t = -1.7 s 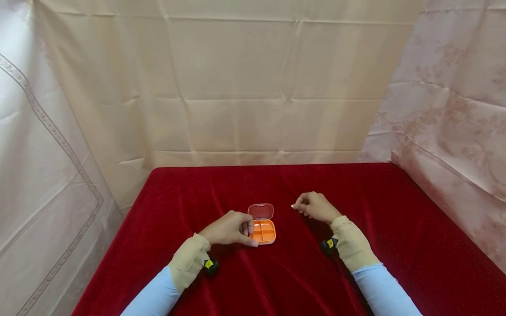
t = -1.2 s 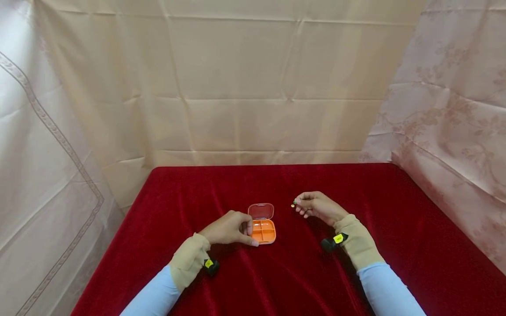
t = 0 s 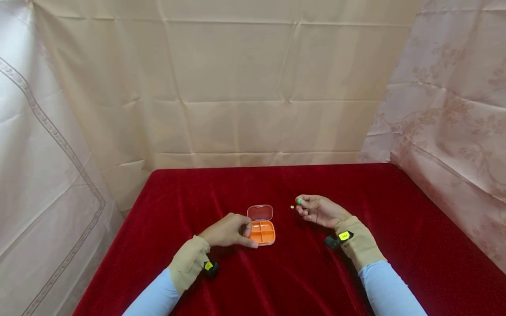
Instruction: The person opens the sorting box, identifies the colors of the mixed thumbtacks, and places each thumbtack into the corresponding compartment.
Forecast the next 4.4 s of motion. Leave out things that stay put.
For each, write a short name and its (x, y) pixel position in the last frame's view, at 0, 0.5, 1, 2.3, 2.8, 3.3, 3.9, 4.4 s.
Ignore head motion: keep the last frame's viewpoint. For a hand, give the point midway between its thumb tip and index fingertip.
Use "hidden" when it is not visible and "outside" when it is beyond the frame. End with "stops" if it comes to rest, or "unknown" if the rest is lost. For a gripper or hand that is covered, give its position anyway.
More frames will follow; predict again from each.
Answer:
green thumbtack: (300, 201) (298, 200) (295, 204) (292, 208) (292, 210) (290, 211) stops
right hand: (300, 203) (298, 203) (295, 206) (294, 209) (293, 209) (292, 211) (290, 213) (288, 215)

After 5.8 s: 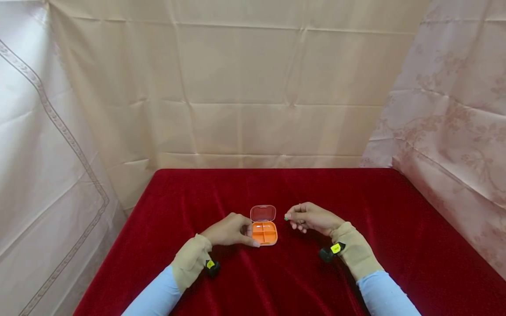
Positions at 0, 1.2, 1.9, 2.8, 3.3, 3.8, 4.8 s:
green thumbtack: (286, 218) (282, 222) (279, 222) (276, 223) (275, 222) (272, 223) (270, 224)
right hand: (288, 218) (283, 223) (281, 223) (276, 223) (275, 223) (273, 223) (271, 225)

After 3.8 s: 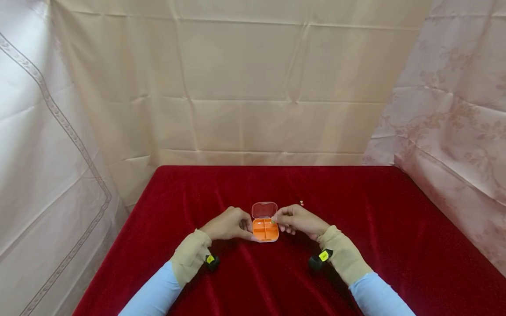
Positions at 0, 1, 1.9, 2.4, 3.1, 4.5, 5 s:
right hand: (275, 221) (272, 222) (268, 223) (265, 223) (277, 216) (300, 209) (298, 207)

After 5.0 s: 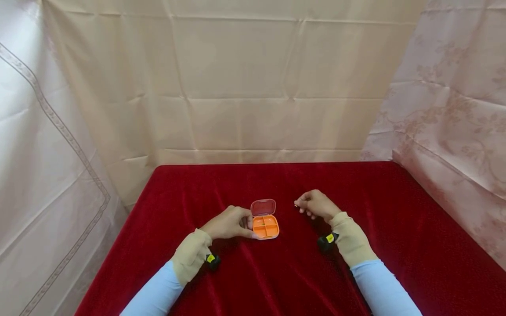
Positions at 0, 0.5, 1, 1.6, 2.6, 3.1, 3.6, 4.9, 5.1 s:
yellow thumbtack: (296, 204) (294, 198) (292, 197) (290, 199) (289, 203) (290, 200) (288, 201) (284, 208) (283, 209)
right hand: (297, 204) (293, 199) (292, 199) (291, 200) (290, 204) (290, 202) (289, 203) (286, 208) (285, 209)

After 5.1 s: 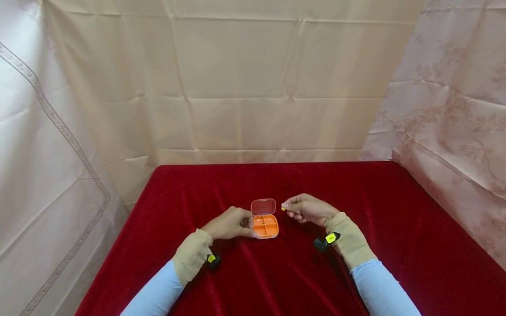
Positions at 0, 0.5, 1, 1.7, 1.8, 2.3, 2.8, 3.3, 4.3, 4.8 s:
yellow thumbtack: (283, 209) (282, 210) (281, 211) (279, 211) (279, 212) (279, 212) (278, 212) (277, 214) stops
right hand: (285, 208) (284, 210) (283, 211) (282, 212) (282, 212) (281, 212) (280, 213) (280, 214) stops

